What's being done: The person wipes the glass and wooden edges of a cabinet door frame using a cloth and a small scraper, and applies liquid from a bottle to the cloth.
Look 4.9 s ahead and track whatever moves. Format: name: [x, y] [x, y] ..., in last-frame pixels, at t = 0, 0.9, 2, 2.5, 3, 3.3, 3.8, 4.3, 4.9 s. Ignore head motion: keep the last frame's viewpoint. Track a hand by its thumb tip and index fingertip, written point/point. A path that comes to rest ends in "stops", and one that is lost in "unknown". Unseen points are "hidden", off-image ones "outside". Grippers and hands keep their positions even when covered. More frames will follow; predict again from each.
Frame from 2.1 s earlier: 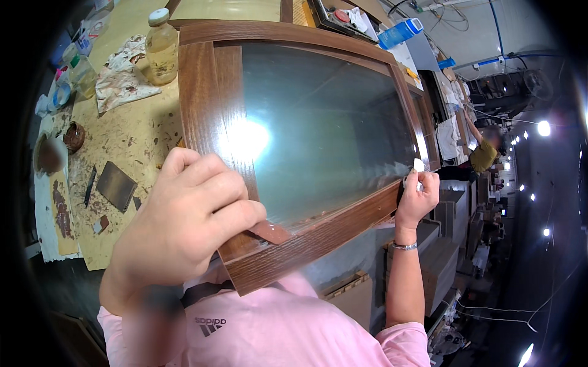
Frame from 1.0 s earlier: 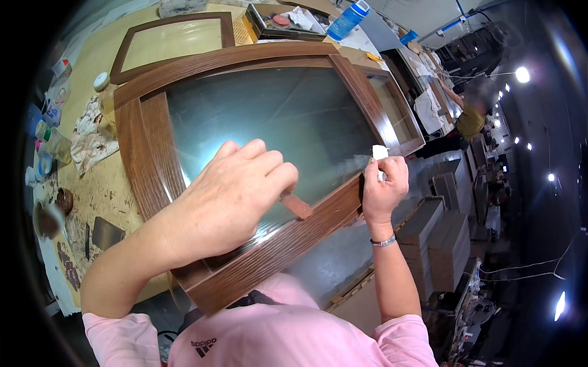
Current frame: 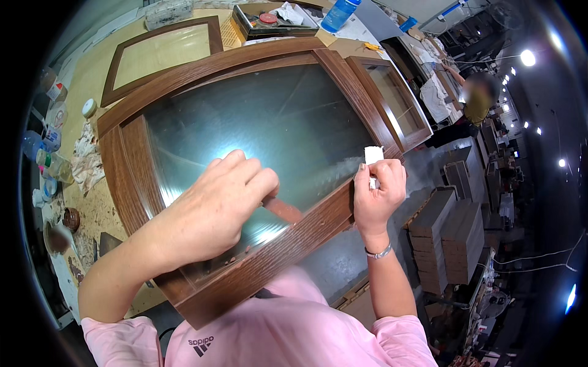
large wooden cabinet door with glass panel: [250, 151] [254, 150] [265, 146] [270, 145] [275, 143] [277, 143] [287, 140] [293, 137] [294, 137]
small putty-coated scraper: [280, 209] [294, 202] [320, 180] [324, 179] [331, 175] [341, 168] [341, 167] [357, 156] [364, 150]
stained white cloth: [373, 161] [373, 161] [390, 169] [388, 172] stops
left hand: [252, 204]/[265, 197] [266, 197]/[278, 189] [293, 173]/[306, 170] [301, 171]/[309, 166] [308, 169]/[318, 161] [317, 164]/[328, 157] [319, 162]/[330, 155] [336, 152]/[346, 145] [341, 146]/[350, 141]
right hand: [362, 167]/[367, 175] [360, 168]/[365, 176] [379, 169]/[383, 166] [378, 171]/[382, 172] stops

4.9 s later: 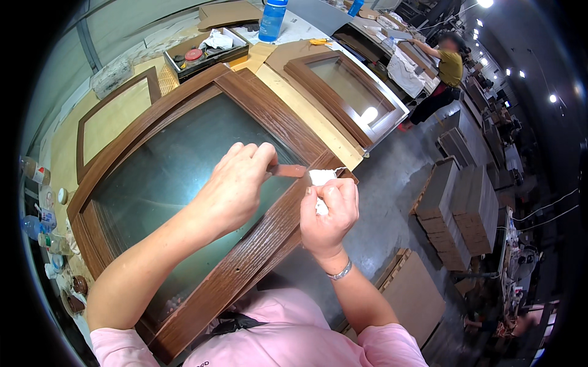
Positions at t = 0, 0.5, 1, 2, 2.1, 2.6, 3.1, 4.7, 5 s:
large wooden cabinet door with glass panel: [200, 185] [198, 187] [196, 187] [192, 194] [191, 194] [191, 196] [191, 197] [200, 200] [201, 198]
small putty-coated scraper: [287, 171] [286, 174] [248, 213] [245, 214] [244, 214] [228, 233] [181, 240] [225, 246] [219, 246]
stained white cloth: [322, 186] [323, 186] [323, 187] [326, 185] [325, 185] [327, 186] [323, 240] [336, 217] [336, 219]
left hand: [259, 175]/[265, 167] [262, 181]/[267, 170] [223, 221]/[230, 211] [217, 224]/[223, 215] [213, 225]/[223, 215] [201, 240]/[207, 231] [158, 254]/[158, 238] [199, 247]/[205, 242] [196, 248]/[202, 243]
right hand: [309, 191]/[315, 193] [311, 192]/[317, 193] [311, 191]/[317, 194] [313, 190]/[318, 192] [313, 190]/[318, 192] [315, 189]/[319, 192] [338, 205]/[341, 210] [350, 168]/[355, 173] [350, 167]/[355, 174]

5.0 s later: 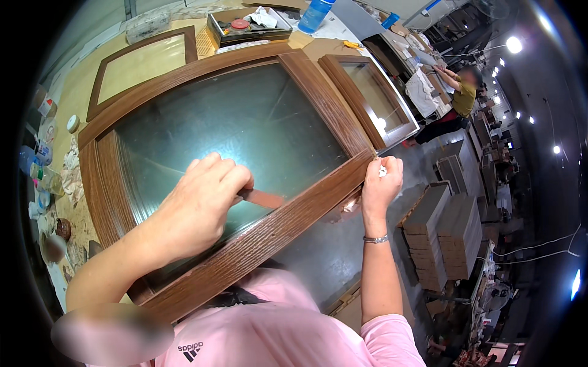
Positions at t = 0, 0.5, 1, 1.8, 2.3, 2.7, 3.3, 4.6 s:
large wooden cabinet door with glass panel: [234, 154] [231, 156] [228, 158] [222, 160] [230, 158] [213, 153] [212, 157] [211, 157]
small putty-coated scraper: [260, 198] [282, 188] [184, 230] [150, 278] [153, 287] [154, 312] [169, 321] [178, 309]
stained white cloth: [352, 203] [353, 203] [354, 204] [356, 203] [359, 203] [386, 178] [378, 180] [378, 182]
left hand: [233, 197]/[243, 192] [255, 189]/[264, 182] [155, 237]/[162, 222] [132, 286]/[133, 273] [138, 298]/[135, 283] [151, 332]/[143, 319] [176, 342]/[163, 330] [175, 332]/[178, 321]

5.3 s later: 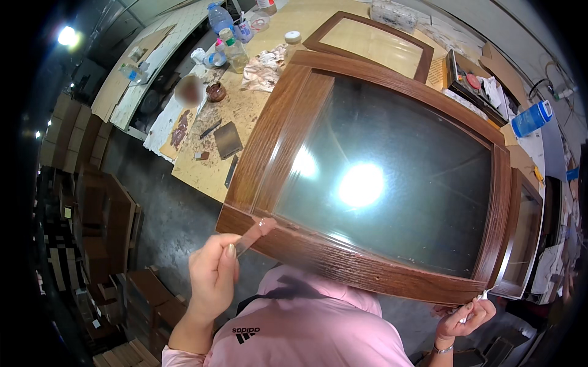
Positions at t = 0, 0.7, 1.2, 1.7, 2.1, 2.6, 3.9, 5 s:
large wooden cabinet door with glass panel: [388, 172] [388, 173] [389, 172] [388, 171] [388, 171] [389, 171] [404, 179] [404, 179]
small putty-coated scraper: [252, 236] [245, 234] [230, 228] [236, 228] [227, 229] [216, 222] [199, 116] [182, 136]
stained white cloth: [462, 312] [463, 312] [463, 313] [464, 312] [464, 311] [465, 311] [407, 316] [329, 303]
left hand: [231, 244]/[240, 241] [223, 242]/[234, 240] [209, 240]/[220, 235] [212, 236]/[222, 232] [204, 239]/[215, 235] [194, 234]/[205, 229] [193, 127]/[197, 122] [273, 298]/[279, 286]
right hand: [471, 305]/[472, 302] [470, 306]/[473, 301] [470, 305]/[473, 300] [470, 305]/[472, 300] [471, 304]/[473, 301] [472, 304]/[473, 301] [454, 314]/[453, 315] [377, 294]/[383, 289]

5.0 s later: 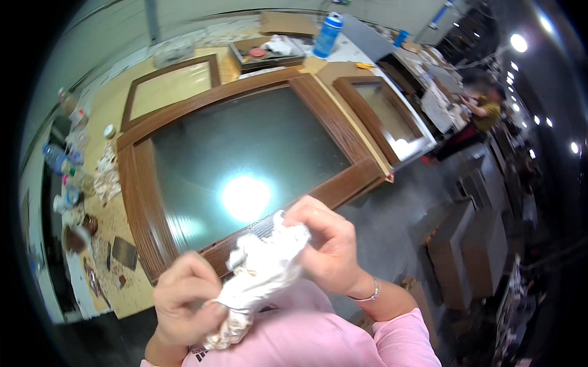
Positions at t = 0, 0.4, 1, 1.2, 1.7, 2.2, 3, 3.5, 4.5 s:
large wooden cabinet door with glass panel: [248, 161] [234, 165] [228, 173] [228, 170] [229, 173] [226, 175] [227, 173] [228, 161] [228, 161]
stained white cloth: [260, 273] [159, 279] [278, 192] [256, 227] [308, 169] [268, 190] [241, 203] [188, 254] [169, 290]
left hand: [227, 308]/[222, 297] [147, 306]/[144, 292] [315, 221]/[312, 223] [252, 250]/[218, 236] [337, 194]/[336, 180] [302, 212]/[300, 190] [282, 222]/[281, 215] [156, 236]/[156, 224] [190, 308]/[174, 296]
right hand: [281, 237]/[281, 230] [351, 166]/[351, 156] [351, 179]/[351, 170] [348, 181]/[349, 171] [351, 177]/[352, 172] [348, 176]/[350, 173] [350, 175]/[351, 170] [335, 205]/[338, 206] [331, 160]/[322, 147]

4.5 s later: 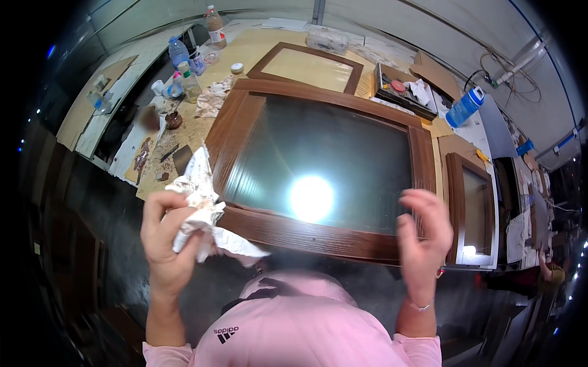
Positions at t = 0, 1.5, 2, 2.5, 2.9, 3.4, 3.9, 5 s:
stained white cloth: [202, 206] [334, 193] [259, 185] [215, 181] [214, 186] [224, 186] [221, 218] [212, 208]
left hand: [204, 232]/[201, 213] [368, 238]/[379, 230] [305, 226]/[307, 218] [259, 211]/[255, 204] [262, 204]/[259, 194] [267, 223]/[269, 214] [236, 208]/[234, 201] [214, 212]/[224, 198]
right hand: [404, 218]/[405, 201] [425, 227]/[432, 213] [430, 229]/[436, 213] [433, 228]/[437, 213] stops

